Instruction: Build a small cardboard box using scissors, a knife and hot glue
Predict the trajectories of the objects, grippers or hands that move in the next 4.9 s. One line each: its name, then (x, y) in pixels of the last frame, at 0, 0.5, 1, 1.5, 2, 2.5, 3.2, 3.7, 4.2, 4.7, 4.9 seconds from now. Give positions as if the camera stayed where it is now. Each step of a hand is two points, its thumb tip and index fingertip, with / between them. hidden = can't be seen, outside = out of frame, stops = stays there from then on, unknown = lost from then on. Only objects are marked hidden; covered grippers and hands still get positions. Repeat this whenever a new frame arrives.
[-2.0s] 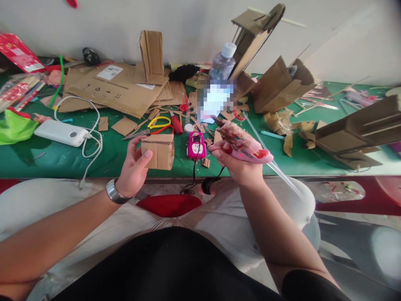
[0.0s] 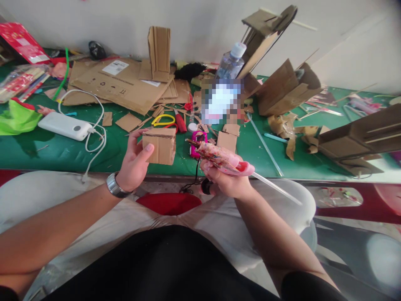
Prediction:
small cardboard box: (160, 146) (160, 146) (160, 147) (163, 153) (174, 168) (174, 171) stops
pink hot glue gun: (222, 160) (222, 161) (228, 158) (228, 154) (215, 160) (212, 160) (208, 163) (212, 162) (218, 157) (219, 156) (220, 154)
left hand: (150, 145)/(146, 132) (150, 144)/(147, 132) (149, 145)/(146, 132) (149, 148)/(150, 135) (165, 162)/(168, 145) (170, 166)/(172, 152) (170, 164)/(171, 148) (170, 169)/(166, 140) (175, 176)/(175, 150) (178, 182)/(179, 154) (177, 184)/(176, 149)
right hand: (201, 167)/(197, 160) (202, 168)/(200, 166) (203, 166)/(200, 152) (205, 160)/(204, 156) (186, 178)/(189, 152) (182, 175)/(190, 161) (182, 174)/(187, 165) (185, 174)/(185, 158) (194, 164)/(191, 149) (195, 163)/(193, 152) (197, 161)/(197, 152)

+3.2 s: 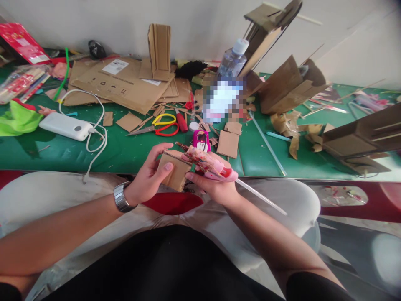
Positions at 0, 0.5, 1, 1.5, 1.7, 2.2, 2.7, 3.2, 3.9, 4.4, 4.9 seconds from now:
small cardboard box: (175, 171) (176, 169) (177, 169) (178, 173) (178, 172) (178, 171) (177, 170) (174, 170) (172, 174) (166, 169) (170, 174)
pink hot glue gun: (210, 163) (214, 162) (221, 157) (222, 156) (223, 154) (222, 153) (221, 152) (217, 162) (214, 163) (223, 151) (215, 156)
left hand: (171, 165)/(172, 148) (172, 169)/(167, 140) (176, 177)/(176, 149) (179, 183)/(181, 154) (179, 184)/(177, 149) (178, 182)/(173, 143) (177, 182)/(174, 144) (170, 171)/(171, 151) (168, 167)/(172, 156) (144, 147)/(167, 149) (153, 154)/(173, 153)
right hand: (183, 174)/(189, 165) (186, 174)/(187, 158) (196, 164)/(192, 148) (197, 163)/(194, 152) (199, 160)/(198, 151) (199, 159)/(197, 149) (197, 158)/(196, 147) (191, 172)/(192, 157) (191, 173)/(195, 170) (201, 160)/(208, 159) (194, 166)/(195, 160)

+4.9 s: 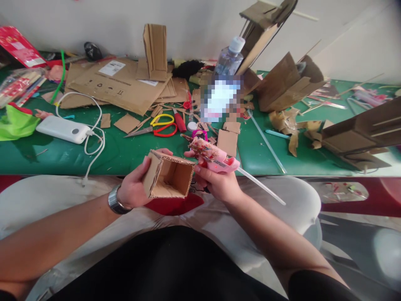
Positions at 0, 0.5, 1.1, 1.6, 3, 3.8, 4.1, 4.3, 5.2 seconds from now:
small cardboard box: (169, 175) (171, 175) (173, 179) (183, 197) (173, 174) (175, 174) (175, 173) (174, 172) (165, 167)
pink hot glue gun: (213, 156) (204, 156) (205, 154) (217, 160) (209, 173) (207, 174) (205, 173) (204, 171) (215, 153)
left hand: (151, 155)/(171, 154) (153, 152)/(172, 155) (154, 161)/(173, 157) (170, 221)/(184, 201) (172, 201)/(161, 152) (171, 194)/(174, 182) (174, 193)/(174, 177) (173, 190)/(172, 176) (157, 154)/(156, 148)
right hand: (192, 166)/(194, 161) (187, 169)/(178, 157) (189, 169)/(188, 164) (195, 174)/(191, 150) (179, 201)/(191, 170) (176, 200)/(191, 172) (176, 199)/(189, 170) (177, 198)/(187, 169) (202, 165)/(203, 164)

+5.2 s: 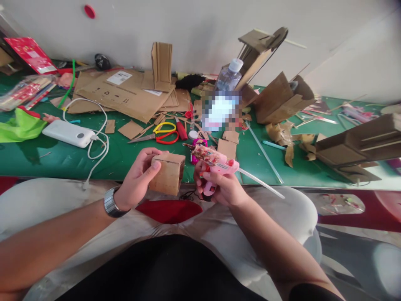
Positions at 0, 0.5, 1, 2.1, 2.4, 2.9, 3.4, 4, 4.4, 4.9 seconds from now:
pink hot glue gun: (215, 162) (217, 162) (209, 169) (204, 173) (204, 174) (205, 173) (205, 174) (208, 175) (212, 179) (214, 182)
left hand: (160, 160)/(158, 155) (158, 158)/(160, 154) (172, 178)/(167, 156) (174, 183)/(175, 159) (174, 184)/(176, 160) (174, 184)/(175, 160) (173, 183)/(174, 159) (172, 183)/(174, 160) (174, 186)/(175, 160) (176, 185)/(178, 162)
right hand: (203, 173)/(203, 172) (204, 172)/(203, 174) (196, 180)/(201, 188) (192, 184)/(192, 180) (191, 185)/(191, 180) (194, 184)/(190, 177) (194, 185)/(191, 178) (197, 186)/(195, 179) (198, 189)/(203, 188) (199, 190)/(205, 188)

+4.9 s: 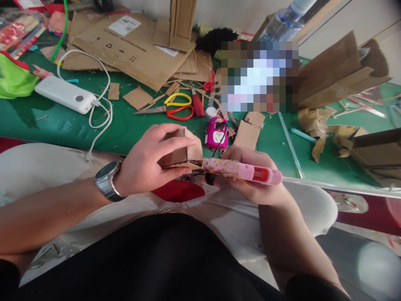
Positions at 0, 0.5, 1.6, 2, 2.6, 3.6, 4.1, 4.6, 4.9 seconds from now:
pink hot glue gun: (238, 171) (240, 171) (252, 172) (257, 172) (243, 171) (247, 172) (249, 172) (236, 154) (238, 148)
left hand: (190, 169)/(196, 142) (191, 169)/(198, 144) (192, 172)/(199, 146) (192, 171)/(198, 146) (193, 173)/(198, 146) (191, 174)/(197, 153) (189, 172)/(197, 152) (191, 162)/(189, 134) (186, 153)/(183, 121)

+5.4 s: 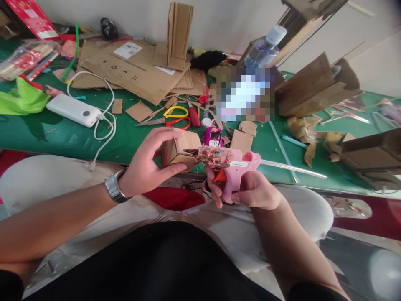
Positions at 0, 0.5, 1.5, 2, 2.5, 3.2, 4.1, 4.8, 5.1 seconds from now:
small cardboard box: (181, 150) (181, 146) (181, 146) (176, 140) (171, 135) (174, 126) (169, 124) (175, 133) (189, 156)
pink hot glue gun: (228, 162) (238, 162) (264, 152) (278, 147) (328, 131) (284, 139) (301, 140) stops
left hand: (188, 167)/(185, 136) (185, 167)/(183, 137) (183, 165)/(180, 141) (177, 160)/(169, 130) (172, 149)/(158, 122) (170, 145)/(150, 119) (170, 144)/(151, 114) (174, 150)/(160, 117) (178, 167)/(180, 140)
right hand: (231, 203)/(210, 179) (237, 178)/(223, 179) unknown

